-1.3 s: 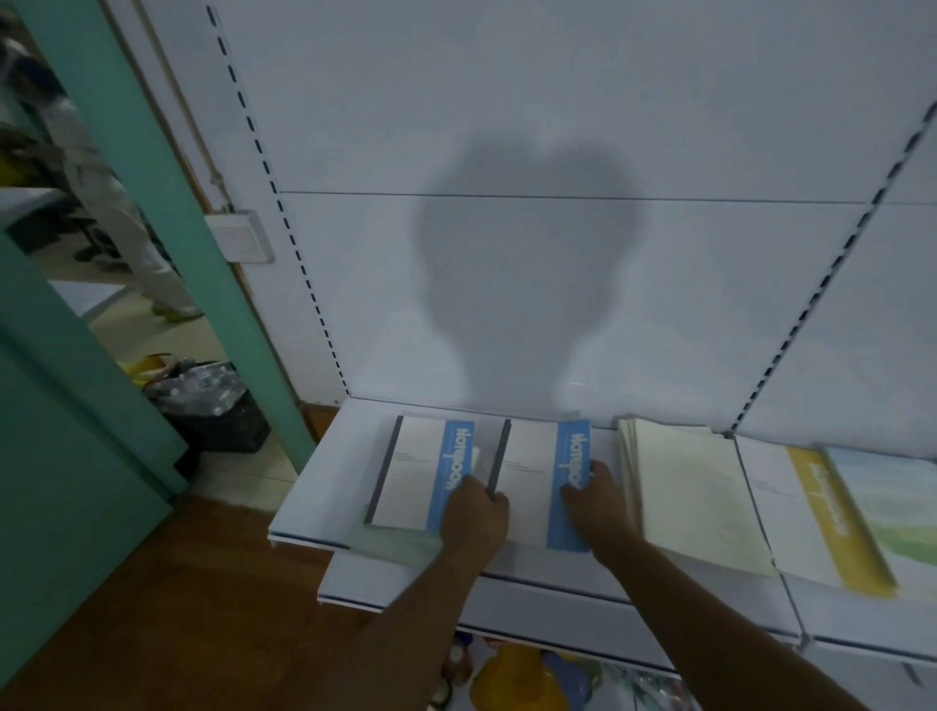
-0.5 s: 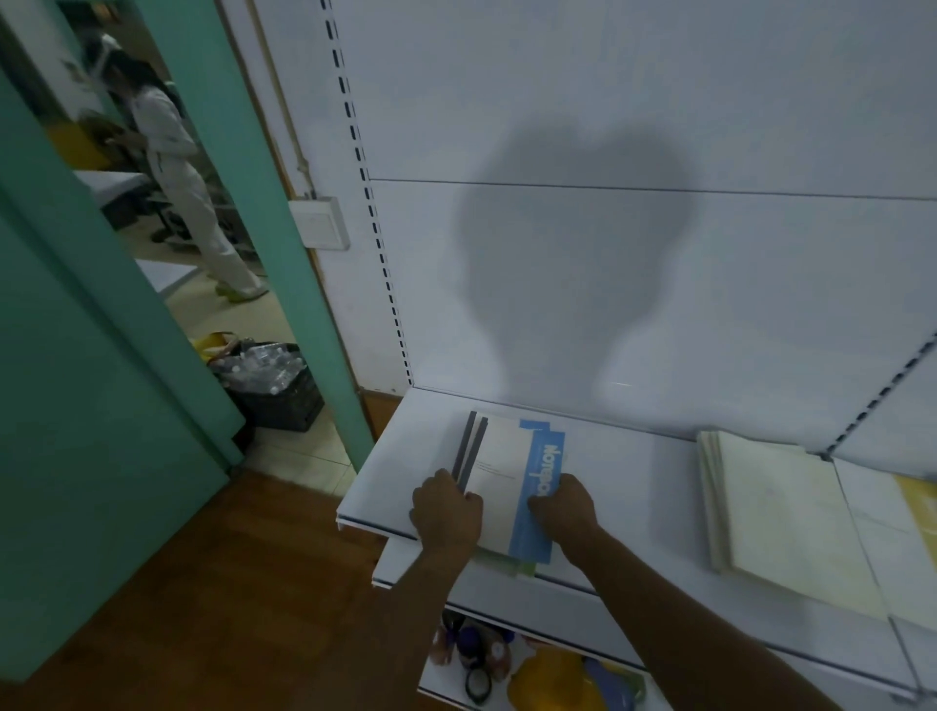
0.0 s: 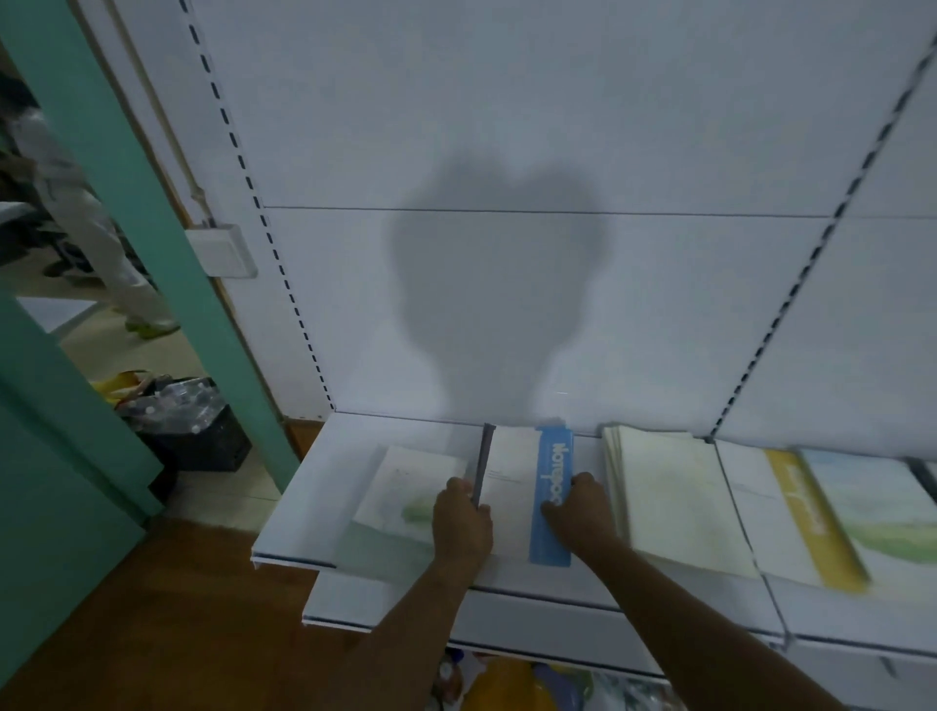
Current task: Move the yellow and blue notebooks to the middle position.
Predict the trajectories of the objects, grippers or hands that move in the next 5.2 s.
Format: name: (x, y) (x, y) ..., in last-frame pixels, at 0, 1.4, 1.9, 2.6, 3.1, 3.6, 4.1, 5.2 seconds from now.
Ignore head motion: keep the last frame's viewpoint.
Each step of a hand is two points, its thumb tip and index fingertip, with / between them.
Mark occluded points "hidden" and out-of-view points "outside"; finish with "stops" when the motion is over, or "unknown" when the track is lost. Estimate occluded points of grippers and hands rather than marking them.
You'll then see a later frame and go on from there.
white notebook with blue stripe: (526, 493) (555, 502) stops
stack of green watercolor notebooks: (401, 509) (412, 514) (438, 468) (432, 483) (552, 450) outside outside outside
left hand: (482, 505)/(469, 489) (391, 522)/(364, 521) (427, 494)/(402, 473) (433, 509)/(400, 481) (522, 462)/(501, 439) (912, 595)/(884, 557) outside (896, 521)/(843, 484)
right hand: (544, 499)/(568, 490) (430, 531)/(440, 537) (462, 483)/(473, 463) (449, 512)/(452, 487) (569, 442)/(590, 444) outside outside outside

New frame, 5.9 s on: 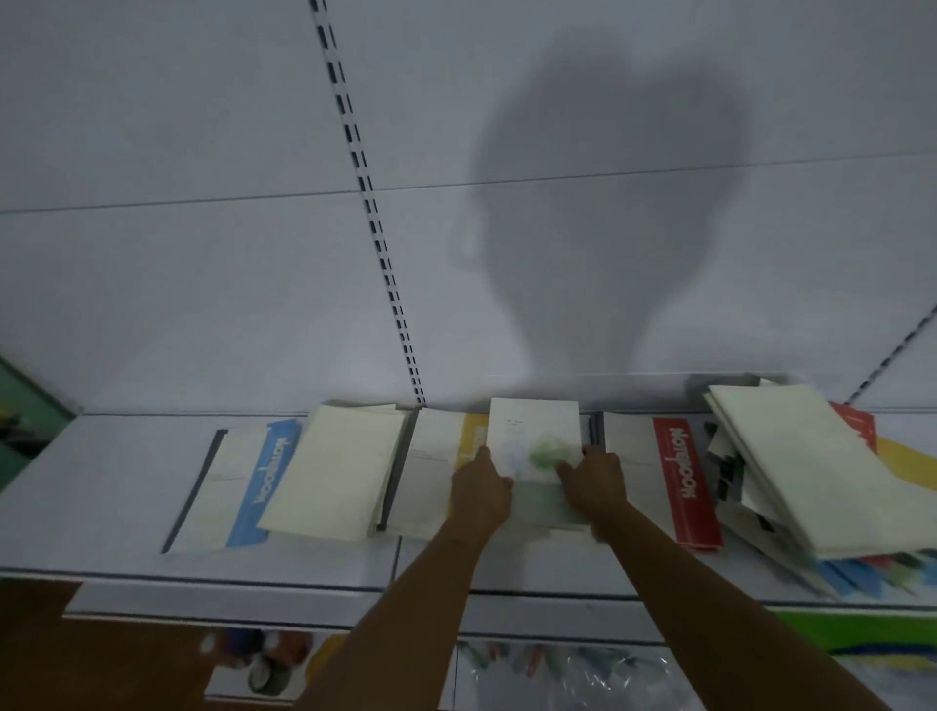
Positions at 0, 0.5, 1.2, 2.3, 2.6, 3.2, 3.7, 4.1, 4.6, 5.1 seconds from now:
stack of plain cream notebooks: (813, 466) (813, 466) (799, 464) (823, 475) (781, 429) (416, 519) (290, 502) (348, 458) (343, 457) (361, 458)
left hand: (507, 475)/(491, 459) (573, 463)/(555, 438) (808, 456)/(756, 443) (795, 471)/(755, 435) (762, 434)/(747, 414) (388, 560)/(381, 543) (236, 538)/(219, 531) (288, 479)/(281, 451) (292, 473)/(286, 449) (411, 430)/(408, 416)
right hand: (557, 461)/(580, 455) (679, 401)/(669, 397) (832, 427)/(849, 428) (850, 434)/(857, 447) (801, 388)/(806, 400) (419, 468)/(429, 467) (301, 457)/(320, 465) (372, 456)/(383, 453) (362, 458)/(382, 456) (481, 409)/(482, 415)

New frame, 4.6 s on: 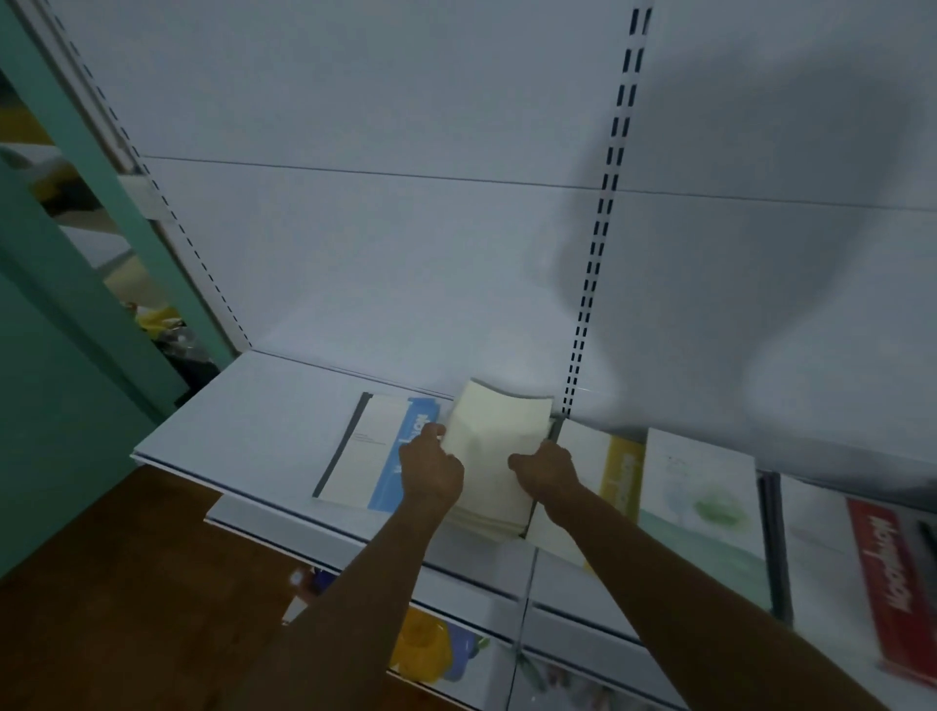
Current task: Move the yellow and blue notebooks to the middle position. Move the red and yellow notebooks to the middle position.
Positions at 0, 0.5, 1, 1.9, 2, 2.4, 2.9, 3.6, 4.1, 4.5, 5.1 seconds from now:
stack of plain cream notebooks: (492, 453) (518, 465) stops
red-striped white notebooks: outside outside outside outside outside outside outside (931, 555) (755, 529) (793, 530) (830, 554)
left hand: (446, 457)/(440, 431) (592, 448)/(584, 431) outside outside outside outside outside outside (814, 567)/(770, 561) (813, 566)/(779, 542) (897, 587)/(859, 574)
right hand: (514, 460)/(529, 461) (675, 445)/(668, 451) outside outside outside outside outside outside (833, 590)/(832, 579) (873, 614)/(910, 571) outside

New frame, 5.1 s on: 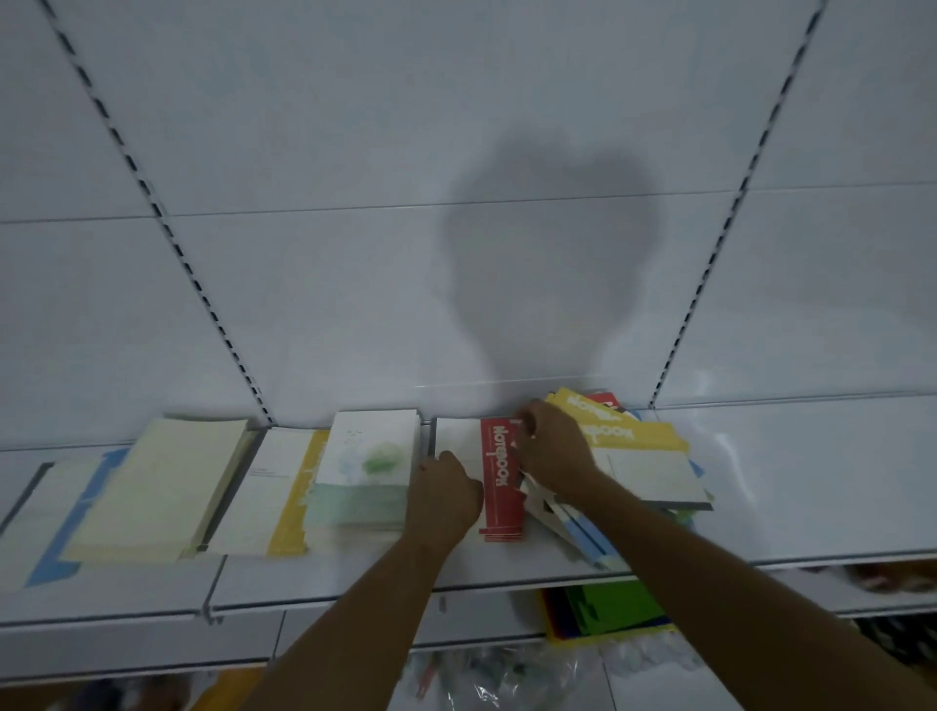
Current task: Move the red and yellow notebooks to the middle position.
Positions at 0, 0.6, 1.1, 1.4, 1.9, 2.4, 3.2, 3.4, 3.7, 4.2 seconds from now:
yellow-striped white notebooks: (634, 459) (615, 453) (617, 465) (622, 470) (637, 454) (627, 457) (632, 419) (636, 403) (619, 397) (628, 418)
left hand: (469, 475)/(453, 476) (580, 498)/(570, 509) (598, 485)/(588, 491) (606, 484)/(579, 473) (623, 458)/(596, 450) (580, 436)/(583, 440) (586, 419)/(586, 406) (584, 407)/(585, 393) (576, 412)/(574, 381) (603, 419)/(585, 395)
right hand: (522, 425)/(518, 421) (604, 451)/(623, 415) (611, 443)/(648, 419) (624, 443)/(658, 429) (652, 423)/(664, 440) (653, 419)/(660, 441) (660, 396)/(672, 387) (667, 391)/(673, 375) (667, 402)/(656, 381) (653, 419)/(645, 401)

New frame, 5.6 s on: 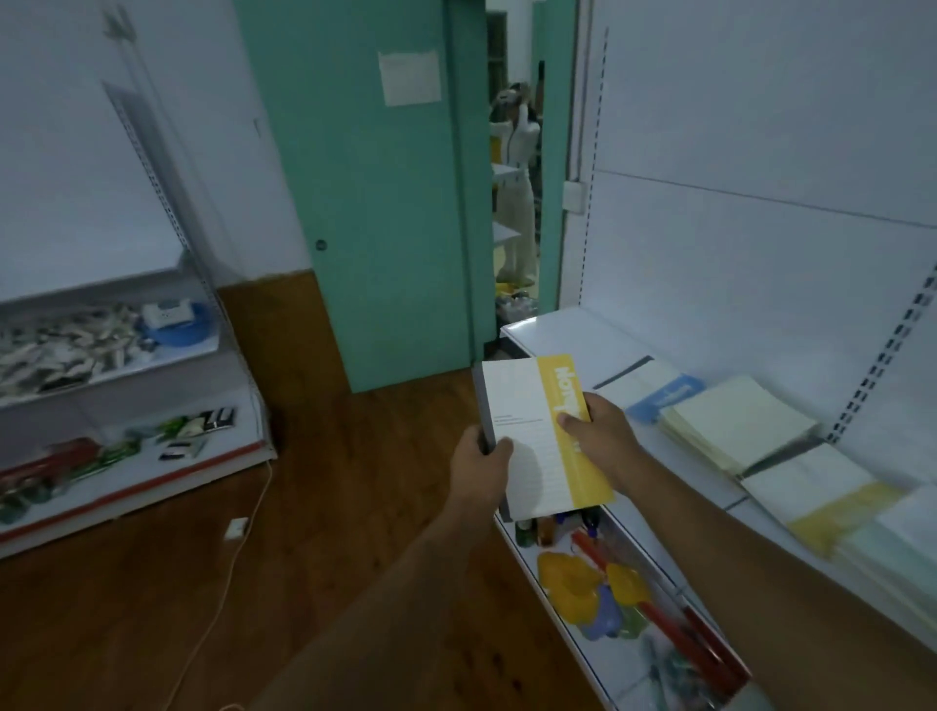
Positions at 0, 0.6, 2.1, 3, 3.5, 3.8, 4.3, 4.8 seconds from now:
yellow-striped white notebooks: (543, 434) (531, 362) (817, 485) (816, 479) stops
left hand: (505, 439)/(500, 433) (504, 361)/(494, 347) (783, 456)/(781, 446) (801, 461)/(804, 441) (803, 461)/(811, 441) (802, 469)/(807, 452) (781, 495)/(792, 476) (759, 473)/(794, 469)
right hand: (562, 415)/(556, 406) (542, 347)/(551, 335) (845, 488)/(875, 497) (846, 491)/(860, 498) (838, 491)/(853, 502) (806, 490)/(832, 484) (781, 506)/(813, 486) (797, 506)/(808, 497)

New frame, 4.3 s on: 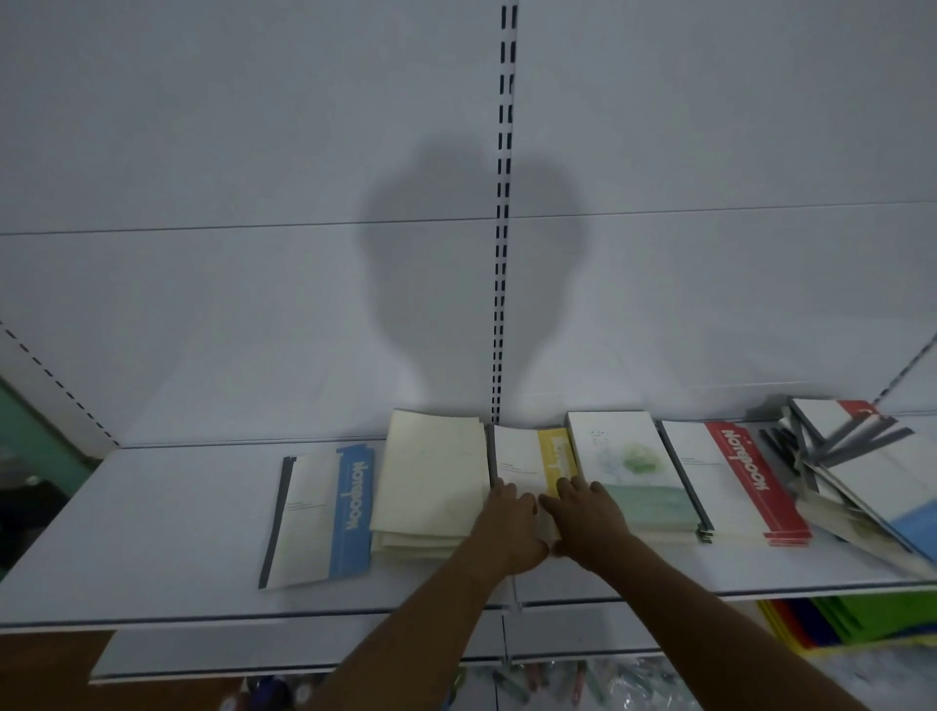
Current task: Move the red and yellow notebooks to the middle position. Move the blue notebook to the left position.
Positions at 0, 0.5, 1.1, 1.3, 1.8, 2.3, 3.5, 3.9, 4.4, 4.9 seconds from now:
left hand: (549, 538)/(530, 501) (510, 523)/(523, 489) (665, 488)/(653, 452) (790, 521)/(781, 475) outside outside outside (932, 478)/(870, 447) (925, 486)/(858, 436) outside/(874, 455)
right hand: (548, 539)/(544, 492) (556, 528)/(550, 507) (720, 452)/(737, 443) (873, 476)/(905, 466) outside outside outside outside outside outside

